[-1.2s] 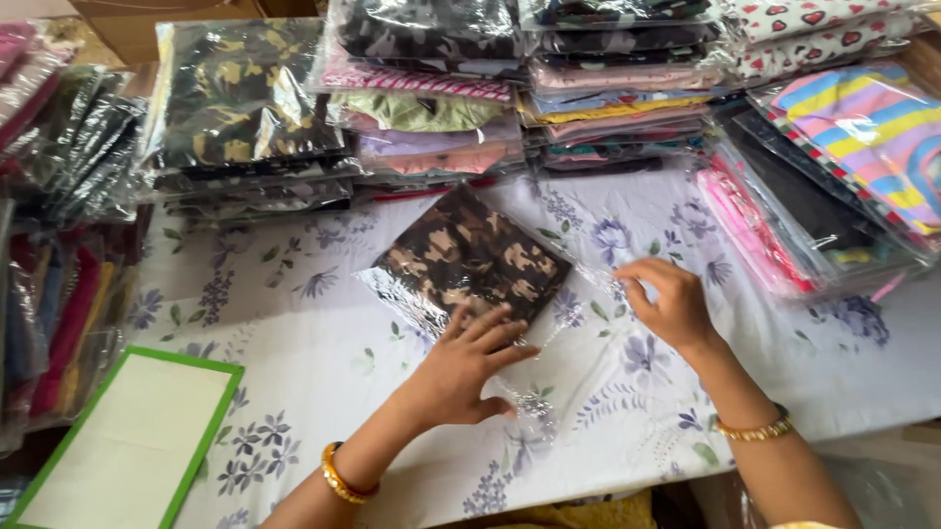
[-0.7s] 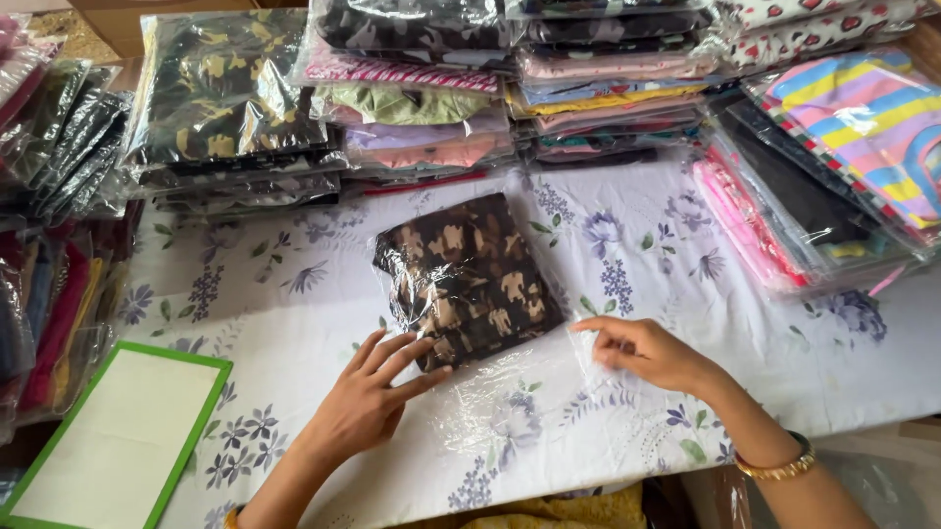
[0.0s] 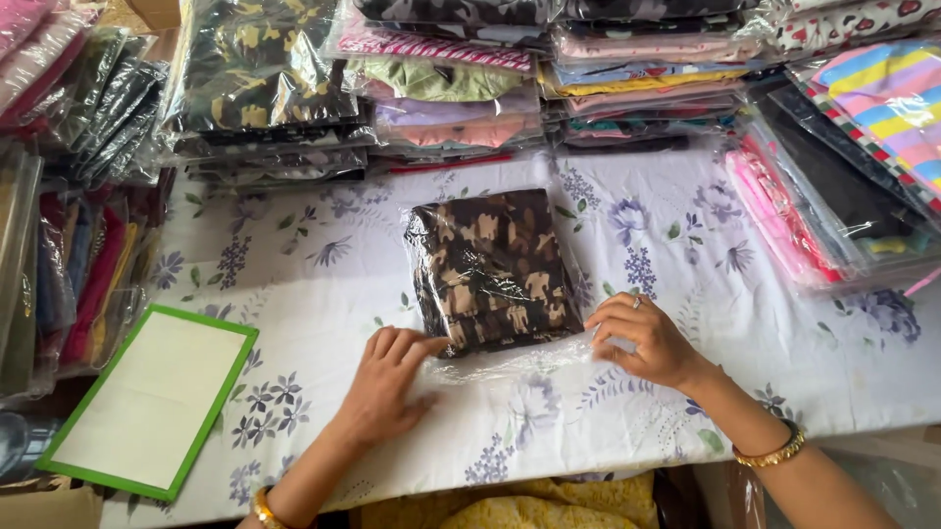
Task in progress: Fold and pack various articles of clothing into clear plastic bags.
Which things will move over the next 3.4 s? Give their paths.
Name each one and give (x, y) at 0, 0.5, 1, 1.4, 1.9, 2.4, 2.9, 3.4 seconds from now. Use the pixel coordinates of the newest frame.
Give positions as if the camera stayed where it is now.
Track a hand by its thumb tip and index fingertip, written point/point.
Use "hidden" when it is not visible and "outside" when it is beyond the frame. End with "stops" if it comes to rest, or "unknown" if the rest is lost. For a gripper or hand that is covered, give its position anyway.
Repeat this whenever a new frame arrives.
brown camouflage garment in clear plastic bag: (493, 272) (489, 273) (490, 267) (490, 257) (488, 255) (459, 295) (350, 194) (256, 58)
left hand: (418, 385)/(439, 353) (430, 333)/(420, 310) (469, 358)/(494, 320) (466, 330)/(488, 279) (430, 293)/(427, 256) (403, 257)/(347, 212) (299, 180)/(259, 104) (193, 2)/outside
right hand: (590, 350)/(600, 345) (582, 301)/(601, 313) (551, 344)/(543, 325) (566, 311)/(556, 286) (564, 255)/(568, 236) (503, 226)/(520, 187) (506, 223)/(534, 162) (484, 252)/(498, 196)

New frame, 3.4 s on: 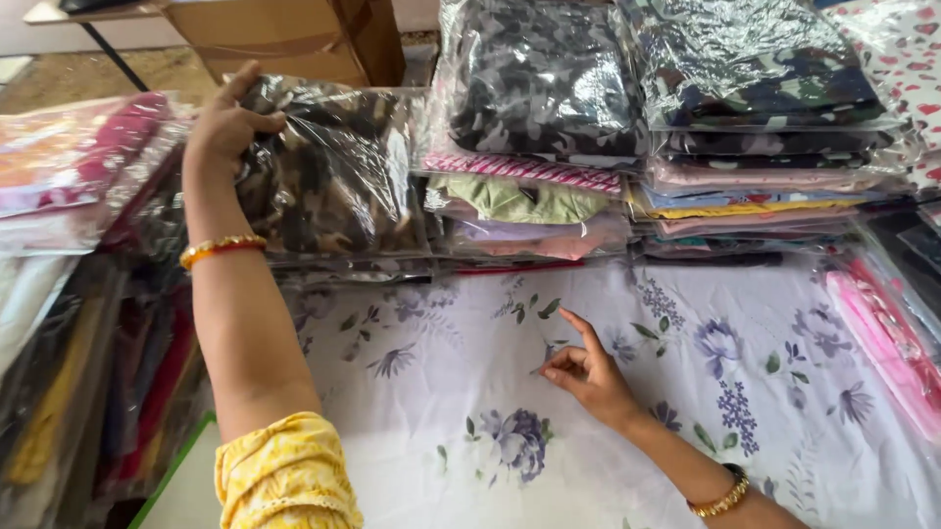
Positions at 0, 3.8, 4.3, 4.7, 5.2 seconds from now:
brown camouflage garment in clear plastic bag: (332, 169) (330, 128) stops
right hand: (549, 373)/(565, 311) (475, 381)/(467, 339) (476, 382)/(467, 341) (477, 382)/(469, 341) (479, 403)/(473, 327)

